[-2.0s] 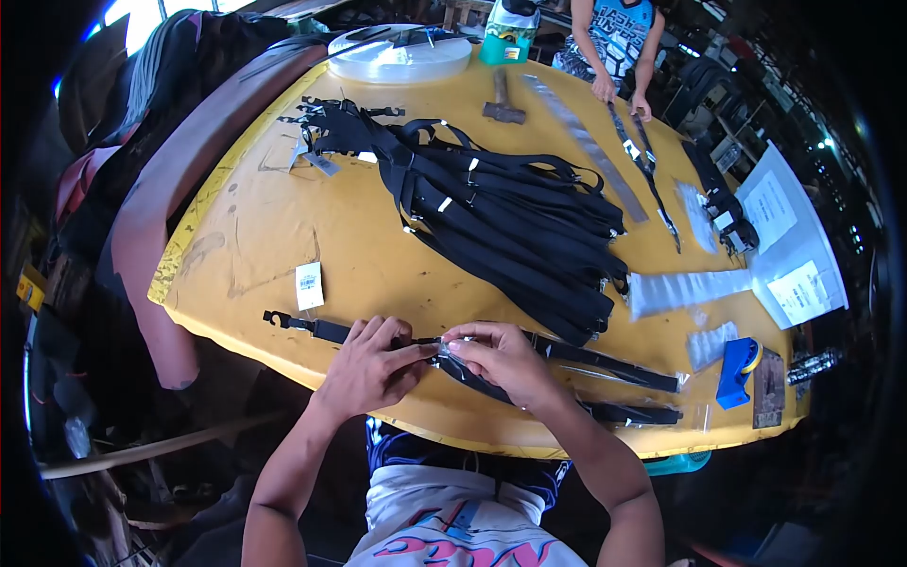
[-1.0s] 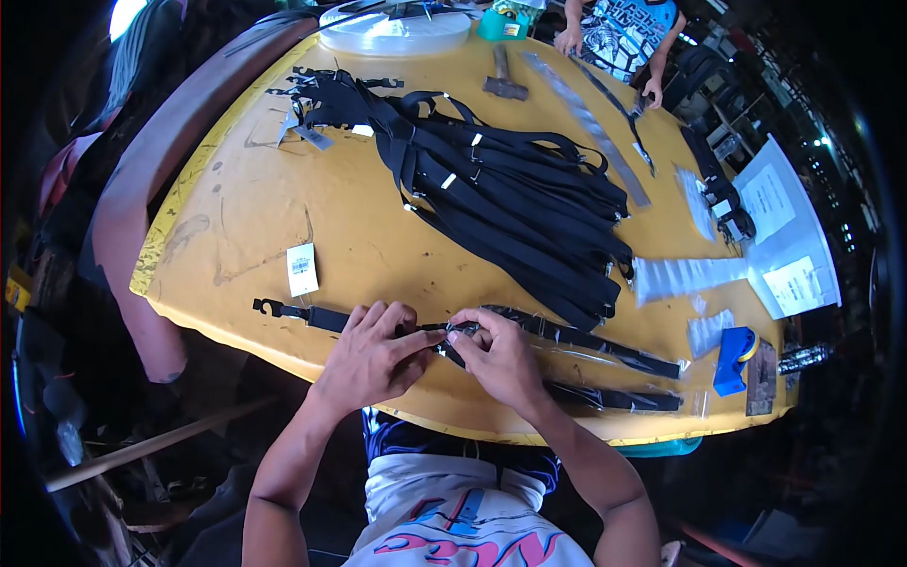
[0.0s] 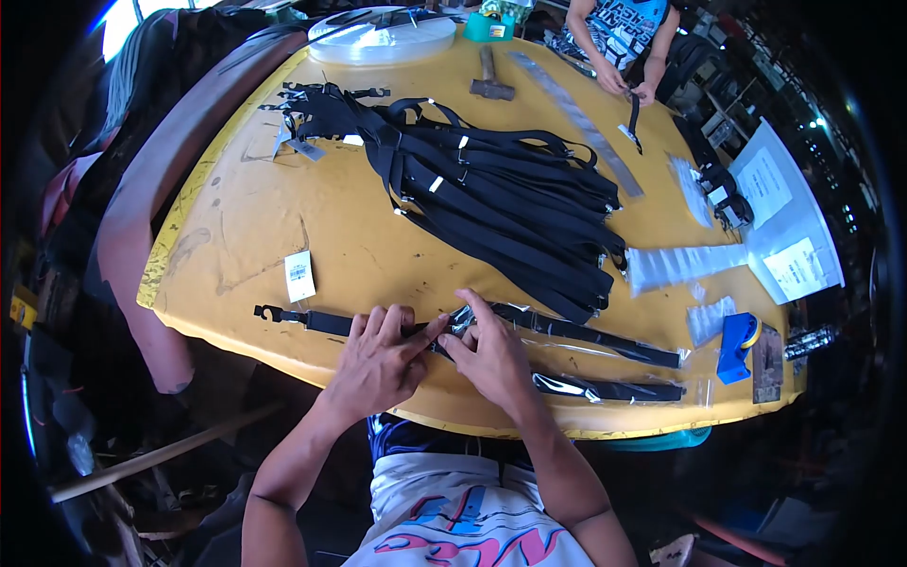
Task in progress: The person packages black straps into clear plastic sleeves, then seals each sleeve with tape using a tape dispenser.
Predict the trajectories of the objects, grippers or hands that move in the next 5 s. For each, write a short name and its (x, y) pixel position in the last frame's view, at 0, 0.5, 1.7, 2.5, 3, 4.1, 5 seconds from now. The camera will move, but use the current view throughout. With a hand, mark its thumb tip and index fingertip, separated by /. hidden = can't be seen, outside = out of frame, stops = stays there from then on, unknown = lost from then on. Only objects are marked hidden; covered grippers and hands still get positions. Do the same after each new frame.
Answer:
black suspender strap in clear plastic sleeves: (510, 315) (522, 318) (521, 314) (541, 316) (536, 314) (553, 326) (548, 329)
left hand: (417, 365)/(446, 321) (430, 352)/(442, 313) (385, 365)/(387, 355) (415, 350)/(441, 328) (427, 350)/(441, 323) (434, 328)/(405, 323) (428, 376)/(451, 360)
right hand: (444, 339)/(461, 296) (457, 361)/(469, 292) (410, 344)/(395, 311) (627, 397)/(635, 363) (647, 366)/(659, 337) (672, 361)/(671, 347) (470, 358)/(476, 349)

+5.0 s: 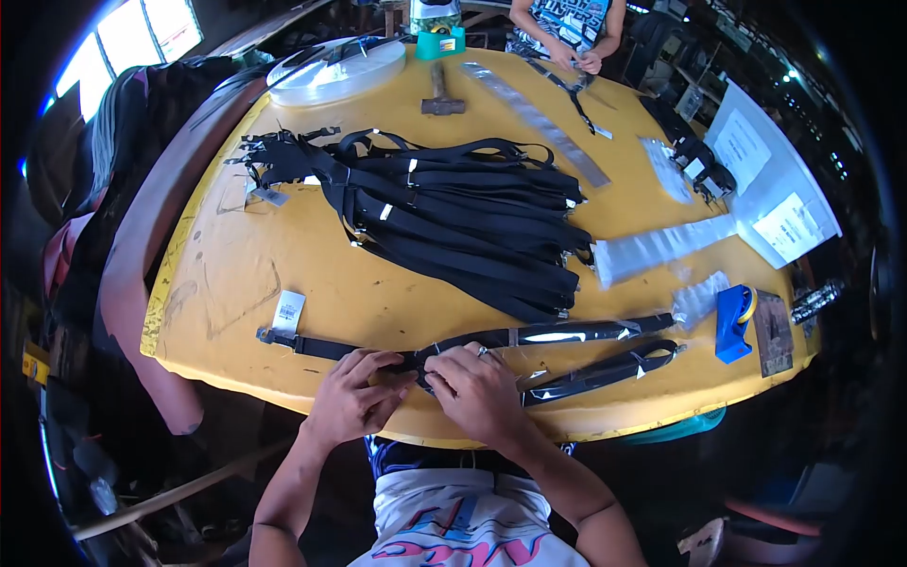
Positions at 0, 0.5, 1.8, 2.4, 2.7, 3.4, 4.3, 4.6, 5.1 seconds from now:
black suspender strap in clear plastic sleeves: (507, 337) (497, 338) (488, 340) (485, 342) (491, 341) (494, 341) (483, 342) stops
left hand: (396, 396)/(413, 379) (395, 402)/(414, 386) (403, 403)/(414, 378) (410, 384)/(408, 363) (412, 376)/(412, 361) (412, 372)/(409, 361) (404, 377)/(410, 356) stops
right hand: (430, 375)/(435, 365) (424, 365)/(422, 345) (423, 365)/(407, 326) (426, 361)/(410, 328) (428, 359)/(420, 327) (429, 365)/(413, 329) (422, 361)/(405, 317) (421, 372)/(416, 311) (416, 368)/(399, 312)

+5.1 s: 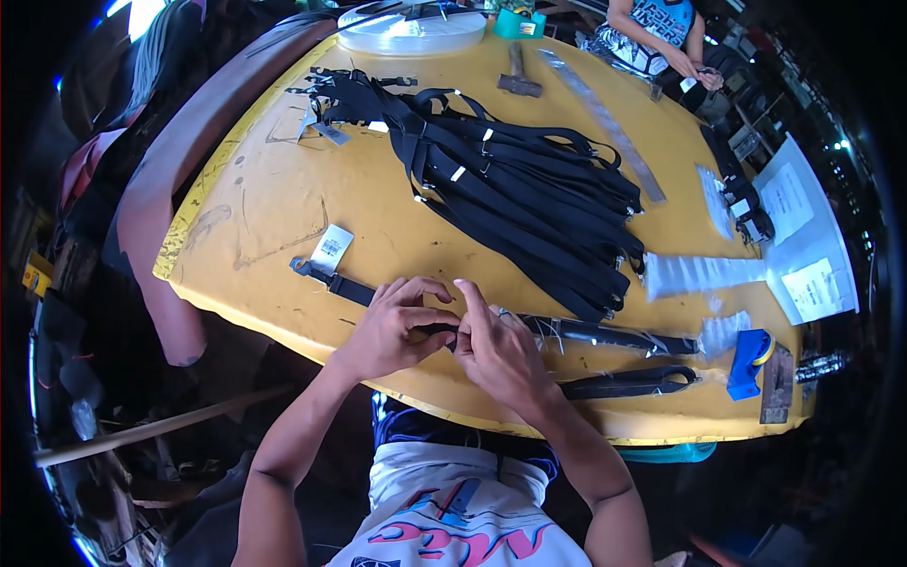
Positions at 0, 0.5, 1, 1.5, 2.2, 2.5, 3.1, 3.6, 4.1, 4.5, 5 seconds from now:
black suspender strap in clear plastic sleeves: (539, 326) (537, 324) (543, 326) (548, 325) (559, 329) (562, 328) (552, 325) (545, 324) (537, 323) (533, 324) (526, 323)
left hand: (447, 340)/(457, 321) (446, 340)/(459, 327) (447, 335)/(456, 327) (443, 339)/(453, 330) (447, 336)/(453, 328) (442, 338)/(456, 329) (446, 339)/(450, 326) (430, 346)/(446, 333) (428, 357)/(449, 342) (425, 363)/(438, 348) (426, 369)/(438, 350)
right hand: (462, 338)/(462, 277) (467, 338)/(481, 268) (476, 333)/(480, 278) (465, 338)/(465, 302) (468, 329)/(479, 287) (467, 333)/(475, 290) (456, 343)/(464, 290) (458, 337)/(458, 280) (461, 333)/(451, 283) (465, 344)/(442, 291) (456, 394)/(448, 332)

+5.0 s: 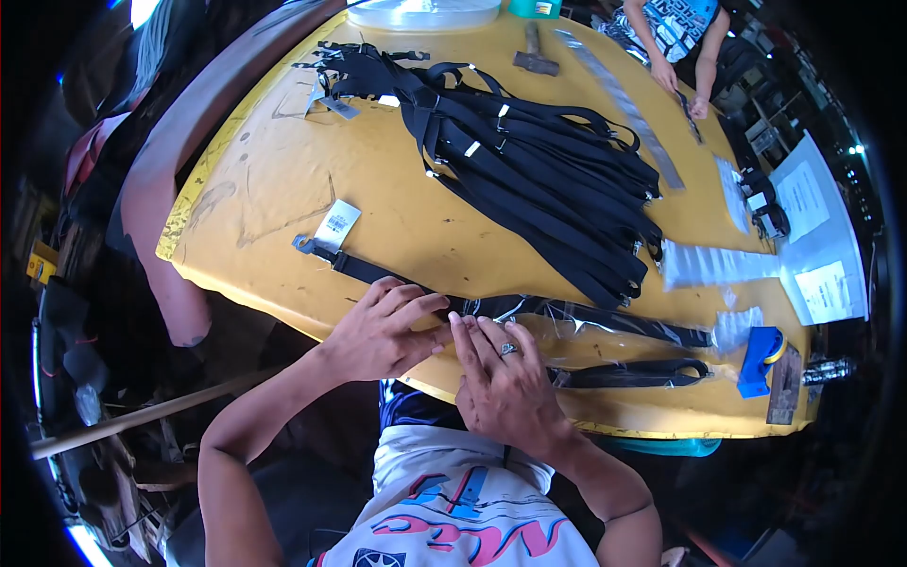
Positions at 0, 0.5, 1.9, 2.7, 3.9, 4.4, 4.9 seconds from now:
black suspender strap in clear plastic sleeves: (541, 306) (555, 310) (563, 308) (567, 304) (558, 310) stops
piece of clear tape: hidden hidden hidden (775, 379) (645, 341) (470, 314) (467, 313)
left hand: (435, 351)/(448, 332) (443, 347)/(461, 318) (421, 349)/(444, 311) (413, 341)/(441, 307) (428, 350)/(458, 320) stops
right hand: (466, 379)/(459, 314) (474, 374)/(494, 306) (797, 395)/(798, 391) (775, 387)/(779, 382) (672, 341)/(669, 329) (476, 316)/(475, 309) (475, 316)/(476, 307)

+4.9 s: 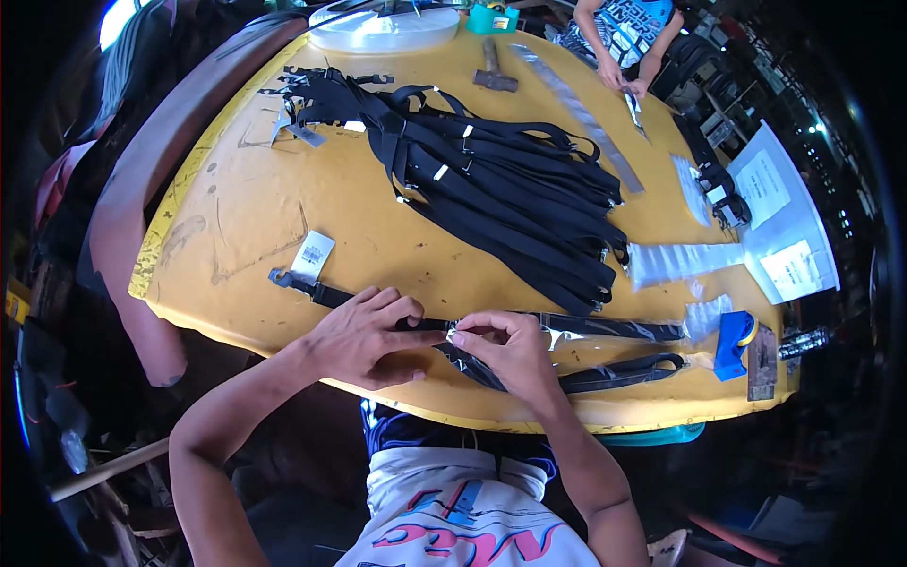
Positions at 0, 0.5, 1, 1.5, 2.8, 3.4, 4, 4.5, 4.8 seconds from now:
black suspender strap in clear plastic sleeves: (536, 322) (530, 320) (534, 320) (540, 319) (552, 323) (492, 282) (502, 283) (501, 281) (495, 279)
left hand: (419, 377)/(443, 341) (420, 376)/(446, 341) (415, 372)/(446, 339) (420, 384)/(446, 351) (426, 352)/(447, 318) (326, 283)/(336, 261) (447, 323)/(451, 311) (466, 321)/(464, 315) (461, 317)/(460, 306)
right hand: (457, 337)/(456, 328) (455, 339)/(460, 330) (459, 337)/(473, 313) (455, 335)/(472, 312) (616, 381)/(645, 338) (617, 371)/(633, 347) (654, 361)/(661, 372) (598, 405)/(619, 372) (599, 406)/(624, 366)

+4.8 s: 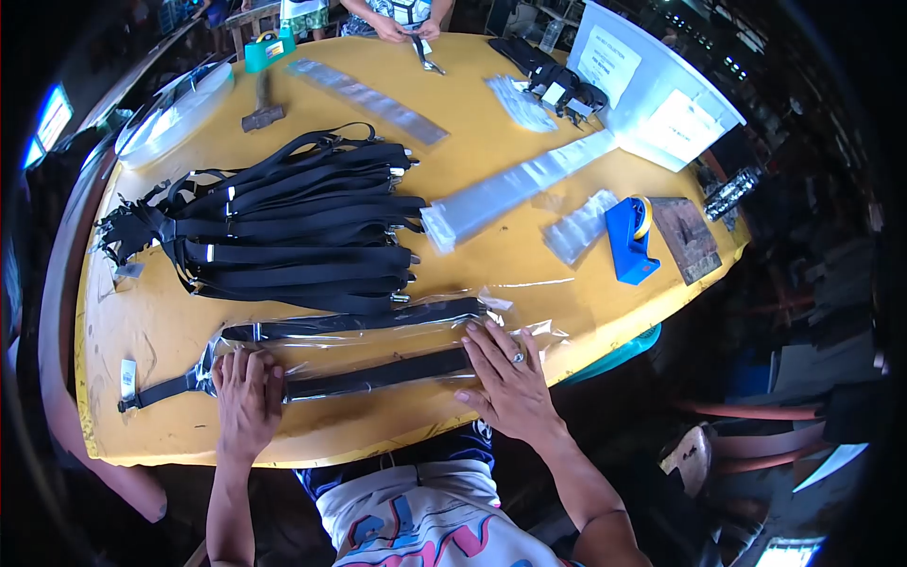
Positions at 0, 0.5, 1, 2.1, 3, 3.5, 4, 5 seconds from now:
short strip of clear tape: hidden hidden hidden hidden (575, 323) (532, 331) hidden hidden
left hand: (272, 373)/(268, 363) (363, 424)/(354, 364) (365, 424)/(351, 364) (385, 399)/(372, 329) (494, 414)/(494, 353) (493, 412)/(492, 352) (391, 392)/(404, 364) (403, 399)/(435, 368)
right hand: (454, 396)/(469, 341) (412, 418)/(423, 358) (462, 391)/(473, 338) (480, 332)/(504, 286) (570, 336)/(597, 326) (534, 341)/(540, 330) (452, 404)/(457, 375) (452, 409)/(465, 354)

